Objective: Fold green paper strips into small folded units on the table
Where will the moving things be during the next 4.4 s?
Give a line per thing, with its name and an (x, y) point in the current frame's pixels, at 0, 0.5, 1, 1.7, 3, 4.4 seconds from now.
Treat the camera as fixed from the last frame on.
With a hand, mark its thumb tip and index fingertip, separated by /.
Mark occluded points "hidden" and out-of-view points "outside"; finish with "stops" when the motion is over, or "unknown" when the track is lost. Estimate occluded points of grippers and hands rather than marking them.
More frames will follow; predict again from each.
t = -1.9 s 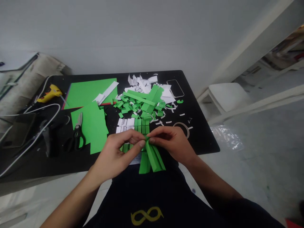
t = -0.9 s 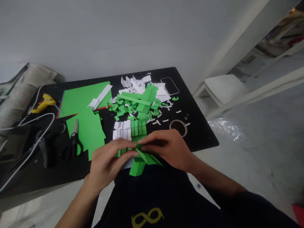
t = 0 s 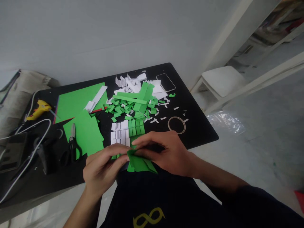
creased green paper strip: (139, 161) (141, 169) (139, 171) (139, 168) (141, 158) (138, 125)
left hand: (127, 155)/(130, 151) (128, 160)/(131, 152) (128, 163)/(133, 156) (130, 164)/(136, 157) (131, 155)/(134, 143) (133, 134)/(135, 129)
right hand: (134, 154)/(130, 146) (134, 157)/(130, 145) (134, 161)/(131, 146) (137, 161)/(134, 150) (137, 155)/(134, 146) (142, 132)/(144, 125)

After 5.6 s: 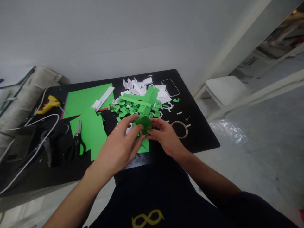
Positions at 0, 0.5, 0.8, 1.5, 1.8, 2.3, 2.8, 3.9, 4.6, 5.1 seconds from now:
left hand: (143, 135)/(144, 128) (141, 135)/(140, 139) (141, 134)/(139, 141) (142, 134)/(141, 140) (143, 133)/(140, 141) (143, 132)/(142, 137) (142, 134)/(142, 142) (138, 140)/(138, 141) stops
right hand: (145, 130)/(148, 122) (144, 133)/(147, 125) (145, 133)/(152, 121) (144, 133)/(144, 133) (146, 135)/(141, 134) (146, 135)/(138, 132) (141, 137)/(143, 135) (140, 144)/(141, 139) (139, 143)/(147, 134) (138, 146)/(142, 134)

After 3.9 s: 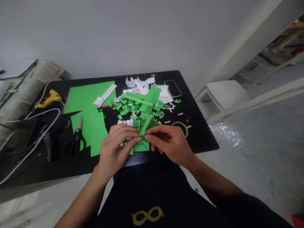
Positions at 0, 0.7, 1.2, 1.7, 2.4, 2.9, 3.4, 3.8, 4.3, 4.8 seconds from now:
creased green paper strip: (147, 126) (147, 126) (146, 127) (147, 125) (147, 126) (147, 126) (144, 124) (144, 124) (142, 131) (141, 132)
left hand: (140, 138)/(140, 139) (141, 137)/(141, 139) (139, 136)/(139, 139) (138, 136)/(140, 139) (139, 137)/(141, 138) (139, 137)/(141, 138) (134, 133)/(135, 135) (137, 137)/(129, 124) (137, 140)/(126, 120) (139, 138)/(134, 130)
right hand: (142, 141)/(143, 137) (142, 140)/(150, 132) (141, 143)/(144, 132) (142, 139)/(147, 132) (141, 138)/(141, 139) (141, 137)/(142, 140) (140, 144)/(153, 127) (142, 138)/(144, 138) (144, 139)/(146, 138) (141, 141)/(145, 130)

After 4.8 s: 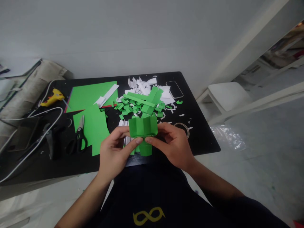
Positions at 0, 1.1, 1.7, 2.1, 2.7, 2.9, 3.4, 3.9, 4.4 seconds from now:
creased green paper strip: (143, 133) (143, 135) (143, 138) (144, 139) (142, 138) (144, 138) (146, 138) (147, 136) (146, 144)
left hand: (141, 138)/(137, 130) (144, 136)/(144, 130) (145, 136)/(147, 129) (145, 135)/(146, 129) (145, 134)/(145, 128) (145, 135)/(146, 129) (141, 135)/(137, 145) (141, 135)/(140, 139) (137, 138)/(140, 138)
right hand: (143, 141)/(148, 131) (142, 139)/(147, 136) (143, 139)/(149, 141) (143, 138)/(150, 142) (155, 127)/(152, 140) (143, 139)/(148, 137) (144, 137)/(150, 137) (146, 136)/(150, 136) (156, 130)/(151, 124)

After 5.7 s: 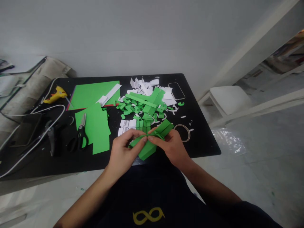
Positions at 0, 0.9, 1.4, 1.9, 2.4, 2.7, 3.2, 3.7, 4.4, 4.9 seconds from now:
creased green paper strip: (150, 139) (145, 136) (142, 141) (143, 144) (144, 145) (142, 143) (142, 144) (145, 135) (146, 139) (145, 142)
left hand: (145, 138)/(145, 137) (137, 134)/(136, 130) (140, 138)/(142, 133) (138, 137)/(140, 136) (135, 141)/(142, 144) (142, 138)/(142, 137) (138, 134)/(137, 137) (148, 138)/(145, 135) (142, 138)/(140, 136) (138, 138)/(142, 137)
right hand: (146, 137)/(147, 134) (160, 128)/(157, 118) (147, 141)/(146, 135) (148, 139)/(147, 136) (146, 142)/(148, 136) (145, 142)/(146, 134) (147, 139)/(146, 139) (148, 133)/(151, 124) (144, 140)/(151, 139) (153, 132)/(146, 135)

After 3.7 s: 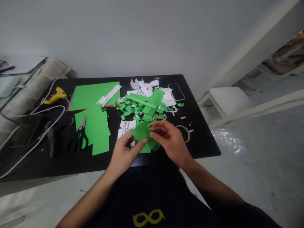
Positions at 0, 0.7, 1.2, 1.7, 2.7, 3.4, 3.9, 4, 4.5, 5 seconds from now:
creased green paper strip: (145, 136) (147, 140) (145, 143) (143, 144) (145, 135) (146, 142) (147, 150) (147, 148) (145, 138) (145, 139)
left hand: (148, 139)/(145, 136) (143, 139)/(141, 137) (138, 138)/(142, 138) (139, 143)/(144, 141) (141, 136)/(139, 131) (144, 140)/(140, 143) (139, 140)/(145, 143) (139, 139)/(145, 143) (141, 141)/(140, 138) (142, 141)/(144, 139)
right hand: (148, 134)/(151, 125) (145, 140)/(151, 140) (153, 133)/(146, 135) (144, 140)/(146, 139) (142, 142)/(147, 139) (143, 142)/(147, 135) (151, 139)/(148, 141) (152, 139)/(148, 140) (147, 141)/(152, 135) (145, 140)/(147, 138)

